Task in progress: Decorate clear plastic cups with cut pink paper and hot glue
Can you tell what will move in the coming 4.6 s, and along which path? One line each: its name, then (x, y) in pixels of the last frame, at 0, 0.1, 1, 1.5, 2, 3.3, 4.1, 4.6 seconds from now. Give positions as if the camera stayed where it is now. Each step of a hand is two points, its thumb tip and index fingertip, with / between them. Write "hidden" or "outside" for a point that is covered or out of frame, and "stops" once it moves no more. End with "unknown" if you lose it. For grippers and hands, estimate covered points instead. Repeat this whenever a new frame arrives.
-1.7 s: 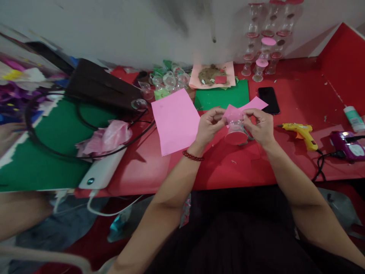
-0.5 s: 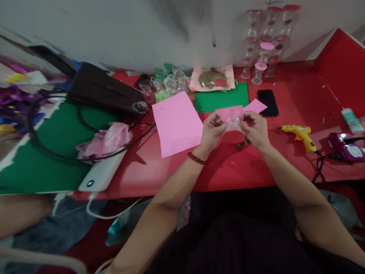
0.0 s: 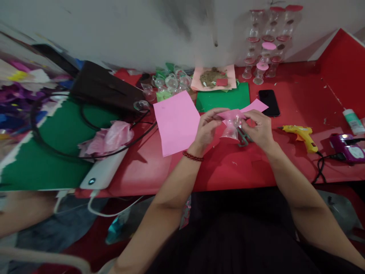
clear plastic hourglass with pink and red paper ends: (232, 125) (234, 128) (233, 123) (233, 123) (233, 124) (230, 120) (233, 121) (211, 105)
scissors with gray-green handles: (242, 135) (242, 135) (242, 135) (242, 135) (242, 135) (242, 135) (242, 135) (237, 127)
left hand: (226, 119)/(225, 114) (227, 119)/(227, 116) (230, 120)/(224, 117) (231, 120)/(227, 119) (232, 122)/(224, 123) (231, 119)/(224, 120) (235, 134)/(228, 101) (204, 98)/(209, 105)
right hand: (241, 120)/(239, 122) (242, 120)/(239, 121) (242, 119)/(238, 121) (240, 117)/(239, 114) (240, 119)/(239, 121) (237, 119)/(238, 122) (243, 116)/(240, 116) (239, 137)/(240, 131)

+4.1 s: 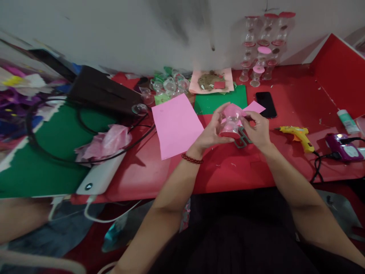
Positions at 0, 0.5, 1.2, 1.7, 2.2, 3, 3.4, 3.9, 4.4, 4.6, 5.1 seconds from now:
clear plastic hourglass with pink and red paper ends: (231, 123) (209, 107) (205, 108) (210, 105) (213, 106) (211, 106) (211, 107) (209, 107) (207, 105) (208, 104) (211, 106)
scissors with gray-green handles: (242, 135) (235, 129) (239, 113) (235, 121) (233, 124) (229, 124) (230, 125) (229, 127) (235, 121) (232, 123) (232, 124)
left hand: (233, 136)/(226, 103) (202, 101)/(207, 107) (200, 103)/(205, 105) (205, 101)/(207, 106) (211, 104)/(210, 107) (209, 102)/(210, 106) (210, 103)/(210, 104) (206, 101)/(205, 104) (202, 102)/(201, 105) (203, 102)/(203, 106) (208, 103)/(208, 107)
right hand: (241, 118)/(238, 118) (237, 139)/(238, 133) (232, 125)/(238, 111) (232, 125)/(235, 121) (230, 130)/(233, 122) (226, 128)/(233, 123) (227, 126)/(233, 123) (225, 128)/(231, 124) (233, 122)/(234, 119) (232, 123)/(232, 122) (230, 123)/(230, 121)

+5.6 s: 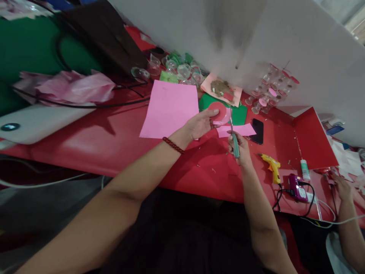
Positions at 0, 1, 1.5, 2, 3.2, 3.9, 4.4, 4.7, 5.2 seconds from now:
left hand: (219, 110)/(218, 112) (216, 106)/(213, 110) (213, 102)/(210, 105) (214, 104)/(212, 106) (214, 104)/(213, 107) (213, 105)/(211, 106) (217, 109)/(214, 110) (217, 110)/(215, 111) (216, 107)/(213, 109)

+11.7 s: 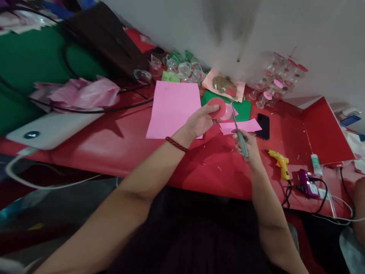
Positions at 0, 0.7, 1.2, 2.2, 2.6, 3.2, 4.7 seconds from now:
clear plastic hourglass with pink and red paper ends: (220, 110) (218, 111) (218, 112) (216, 109) (222, 114) (230, 121) (238, 122)
right hand: (230, 134)/(231, 132) (231, 134)/(232, 134) (231, 135)/(233, 133) (234, 134)/(234, 133) (237, 141)/(237, 138) (237, 130)/(237, 133) (239, 131)/(249, 116)

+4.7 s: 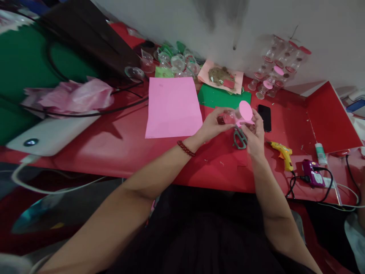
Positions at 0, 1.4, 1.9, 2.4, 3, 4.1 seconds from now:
clear plastic hourglass with pink and red paper ends: (237, 115) (227, 98) (233, 101) (240, 116) (253, 116) hidden
left hand: (236, 127)/(234, 113) (228, 111)/(226, 101) (232, 116)/(232, 106) (238, 126)/(241, 114) (232, 123)/(234, 110) (227, 126)/(234, 125)
right hand: (240, 124)/(248, 107) (247, 120)/(242, 127) (241, 124)/(242, 116) (232, 126)/(234, 116) (242, 121)/(244, 114) unknown

